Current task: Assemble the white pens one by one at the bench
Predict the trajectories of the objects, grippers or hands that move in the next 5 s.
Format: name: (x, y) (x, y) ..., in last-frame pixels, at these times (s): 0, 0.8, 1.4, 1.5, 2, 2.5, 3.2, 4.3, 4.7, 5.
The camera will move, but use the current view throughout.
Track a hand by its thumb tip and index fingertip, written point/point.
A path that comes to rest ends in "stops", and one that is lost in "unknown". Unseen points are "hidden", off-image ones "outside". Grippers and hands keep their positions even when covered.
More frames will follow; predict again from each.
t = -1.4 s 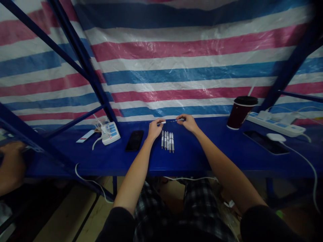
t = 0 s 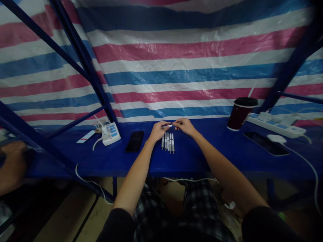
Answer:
white pen: (168, 126) (168, 126) (169, 126) (169, 126) (169, 125) (164, 120) (164, 121) (161, 139) (161, 142) (161, 142)
white pen: (173, 143) (173, 143) (173, 143) (173, 143) (173, 143) (173, 143) (173, 143) (181, 140) (174, 128) (176, 129)
left hand: (169, 127)/(171, 124) (169, 127)/(172, 125) (169, 128)/(172, 125) (169, 127)/(172, 124) (170, 127)/(171, 126) (165, 121)/(158, 111) (165, 120)/(161, 110) (163, 131)/(161, 129) (170, 124)/(171, 121) (171, 126)/(171, 122)
right hand: (172, 124)/(173, 125) (173, 125)/(174, 126) (173, 125)/(174, 127) (173, 127)/(173, 126) (174, 124)/(174, 128) (170, 125)/(170, 128) (166, 126)/(167, 130) (175, 132)/(181, 136) (171, 124)/(168, 126) (172, 126)/(176, 130)

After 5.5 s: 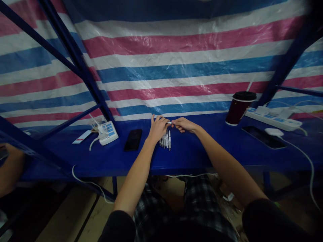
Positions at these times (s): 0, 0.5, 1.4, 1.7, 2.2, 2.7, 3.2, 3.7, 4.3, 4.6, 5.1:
right hand: (171, 121)/(173, 127) (169, 123)/(171, 127) (170, 124)/(171, 116) (171, 123)/(171, 120) (171, 121)/(174, 120) (178, 109)/(180, 110) (172, 115)/(173, 116) (179, 109)/(181, 110) (168, 122)/(170, 123) stops

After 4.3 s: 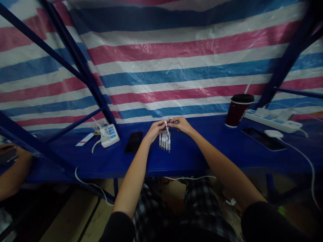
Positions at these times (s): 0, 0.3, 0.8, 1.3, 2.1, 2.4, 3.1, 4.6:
right hand: (167, 124)/(170, 125) (167, 125)/(170, 126) (167, 125)/(170, 126) (167, 126)/(170, 126) (167, 125)/(170, 126) (176, 113)/(177, 114) (176, 113)/(174, 115) (171, 122)/(171, 118)

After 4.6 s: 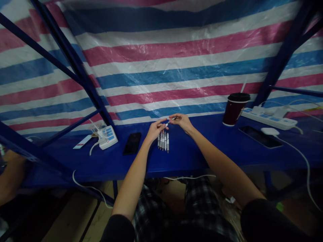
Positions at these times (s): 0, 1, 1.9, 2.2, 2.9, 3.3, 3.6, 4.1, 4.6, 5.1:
white pen: (165, 126) (165, 127) (162, 122) (163, 124) (152, 127) (157, 138) (157, 139) (157, 140) (156, 142) (156, 144)
white pen: (168, 143) (168, 143) (168, 143) (168, 143) (168, 143) (170, 143) (175, 143) (167, 125) (168, 126) (165, 125)
left hand: (167, 125)/(167, 119) (167, 128)/(169, 126) (164, 122)/(158, 111) (162, 122)/(159, 114) (157, 127)/(156, 124) (158, 129)/(157, 131) (157, 130)/(157, 131) (168, 125)/(167, 118) (168, 127)/(169, 125) (166, 126)/(168, 127)
right hand: (169, 122)/(169, 118) (167, 125)/(171, 129) (166, 121)/(169, 129) (165, 124)/(168, 131) (164, 131)/(173, 137) (167, 138)/(176, 138) (170, 139)/(176, 139) (167, 128)/(168, 127) (170, 124)/(172, 129) (168, 124)/(168, 128)

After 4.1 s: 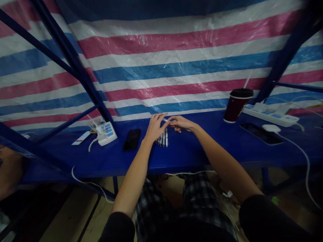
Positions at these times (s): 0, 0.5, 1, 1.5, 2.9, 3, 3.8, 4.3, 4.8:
left hand: (169, 121)/(168, 114) (169, 123)/(169, 121) (166, 122)/(168, 123) (167, 123)/(167, 122) (166, 123)/(167, 122) (166, 123)/(167, 121) (166, 123)/(169, 119) stops
right hand: (167, 124)/(168, 123) (170, 121)/(172, 125) (168, 120)/(168, 125) (168, 121)/(172, 126) (168, 124)/(168, 120) (168, 123)/(168, 119) (174, 114)/(174, 108) (180, 108)/(181, 107) (171, 111)/(172, 112)

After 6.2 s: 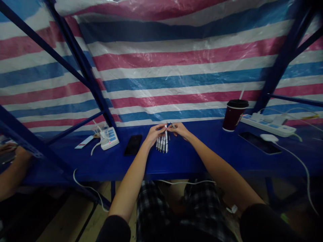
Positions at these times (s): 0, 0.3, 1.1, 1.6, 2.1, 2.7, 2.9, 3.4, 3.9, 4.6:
right hand: (166, 129)/(168, 130) (166, 129)/(168, 130) (170, 123)/(170, 124) (168, 124)/(169, 124) (179, 114)/(177, 113) (174, 118)/(173, 116) (170, 125)/(170, 122) (170, 133)/(170, 129) stops

